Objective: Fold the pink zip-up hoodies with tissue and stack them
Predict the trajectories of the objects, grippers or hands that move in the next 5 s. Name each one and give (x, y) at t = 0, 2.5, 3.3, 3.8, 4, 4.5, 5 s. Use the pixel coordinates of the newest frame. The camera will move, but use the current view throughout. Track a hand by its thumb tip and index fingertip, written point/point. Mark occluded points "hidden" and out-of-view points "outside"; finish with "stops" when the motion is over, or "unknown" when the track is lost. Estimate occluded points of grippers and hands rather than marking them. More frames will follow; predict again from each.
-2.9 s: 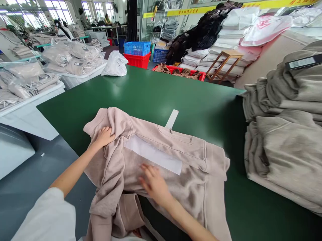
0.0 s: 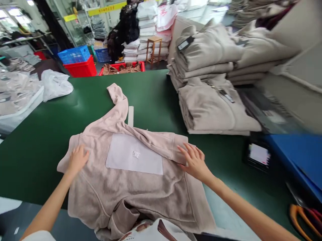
pink zip-up hoodie: (135, 179) (124, 164) (129, 157) (132, 157) (133, 161) (134, 170) (135, 173)
white tissue paper sheet: (134, 155) (134, 155) (134, 155) (134, 155) (134, 155) (136, 160) (128, 158)
left hand: (88, 151)/(86, 147) (72, 142)/(70, 145) (118, 116)/(111, 112) (101, 96)/(101, 95) (85, 115)/(87, 110) (126, 156)/(127, 145) (125, 139)/(128, 137)
right hand: (180, 161)/(178, 149) (194, 148)/(195, 153) (167, 117)/(168, 113) (173, 116)/(172, 114) (179, 133)/(178, 131) (143, 167)/(136, 164) (134, 151)/(133, 148)

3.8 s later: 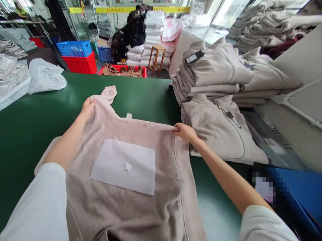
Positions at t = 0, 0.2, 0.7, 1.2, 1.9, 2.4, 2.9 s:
pink zip-up hoodie: (123, 177) (125, 188) (124, 197) (124, 200) (125, 201) (125, 208) (128, 204)
white tissue paper sheet: (126, 166) (126, 166) (128, 183) (119, 180) (122, 202) stops
left hand: (96, 99)/(96, 97) (72, 120)/(75, 114) (116, 176)/(119, 162) (118, 154)/(122, 152) (89, 136)/(79, 132) (25, 194)/(48, 175) (75, 142)/(73, 145)
right hand: (175, 132)/(173, 130) (181, 154)/(180, 152) (135, 195)/(128, 190) (127, 170)/(126, 165) (166, 174)/(168, 165) (175, 171)/(177, 163) (185, 169)/(188, 172)

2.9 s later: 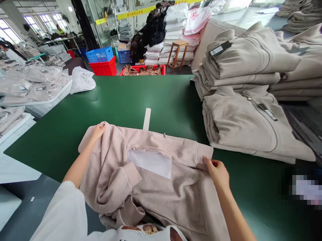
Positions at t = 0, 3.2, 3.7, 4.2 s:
pink zip-up hoodie: (148, 177) (146, 158) (145, 160) (145, 161)
left hand: (107, 126)/(106, 129) (112, 153)/(109, 157) (106, 151)/(106, 151) (114, 159)/(115, 155)
right hand: (205, 157)/(208, 162) (167, 157)/(165, 149) (138, 166)/(141, 167) (162, 218)/(157, 206)

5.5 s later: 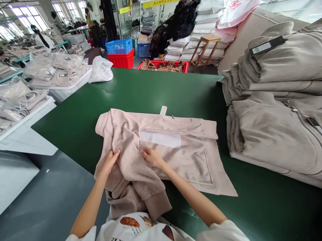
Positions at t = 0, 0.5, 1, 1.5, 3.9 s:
right hand: (141, 151)/(143, 154) (142, 173)/(145, 174) (133, 179)/(138, 178) (144, 147)/(142, 148) (132, 138)/(129, 136)

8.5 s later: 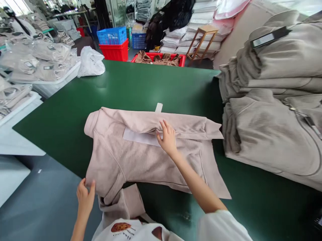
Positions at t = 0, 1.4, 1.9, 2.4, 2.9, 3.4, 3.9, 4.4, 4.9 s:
pink zip-up hoodie: (148, 153) (156, 164) (146, 145) (149, 132) (144, 128) (128, 150) (134, 153) (135, 152) (129, 153)
left hand: (94, 179)/(85, 176) (106, 186)/(104, 174) unknown
right hand: (158, 133)/(158, 122) (59, 210)/(53, 207) (210, 198)/(196, 176) (226, 146)/(222, 143) (215, 143)/(214, 147) (215, 185)/(211, 185) (215, 186)/(211, 187) (216, 193)/(212, 191) (207, 176)/(206, 181)

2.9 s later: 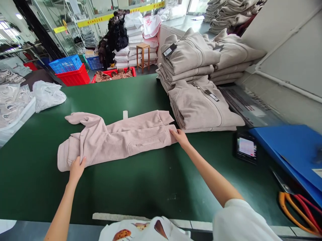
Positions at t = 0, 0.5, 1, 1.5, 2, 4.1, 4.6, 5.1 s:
pink zip-up hoodie: (117, 141) (108, 168) (112, 167) (114, 166) (109, 170) (110, 178) (121, 174) (112, 187)
left hand: (87, 158)/(84, 162) (71, 186)/(69, 186) (132, 173)/(127, 175) (124, 170)/(124, 164) (123, 164)/(125, 161) unknown
right hand: (170, 130)/(173, 133) (180, 162)/(181, 163) (181, 163)/(181, 165) (182, 168)/(181, 168) (176, 158)/(178, 162) (80, 117)/(82, 124) unknown

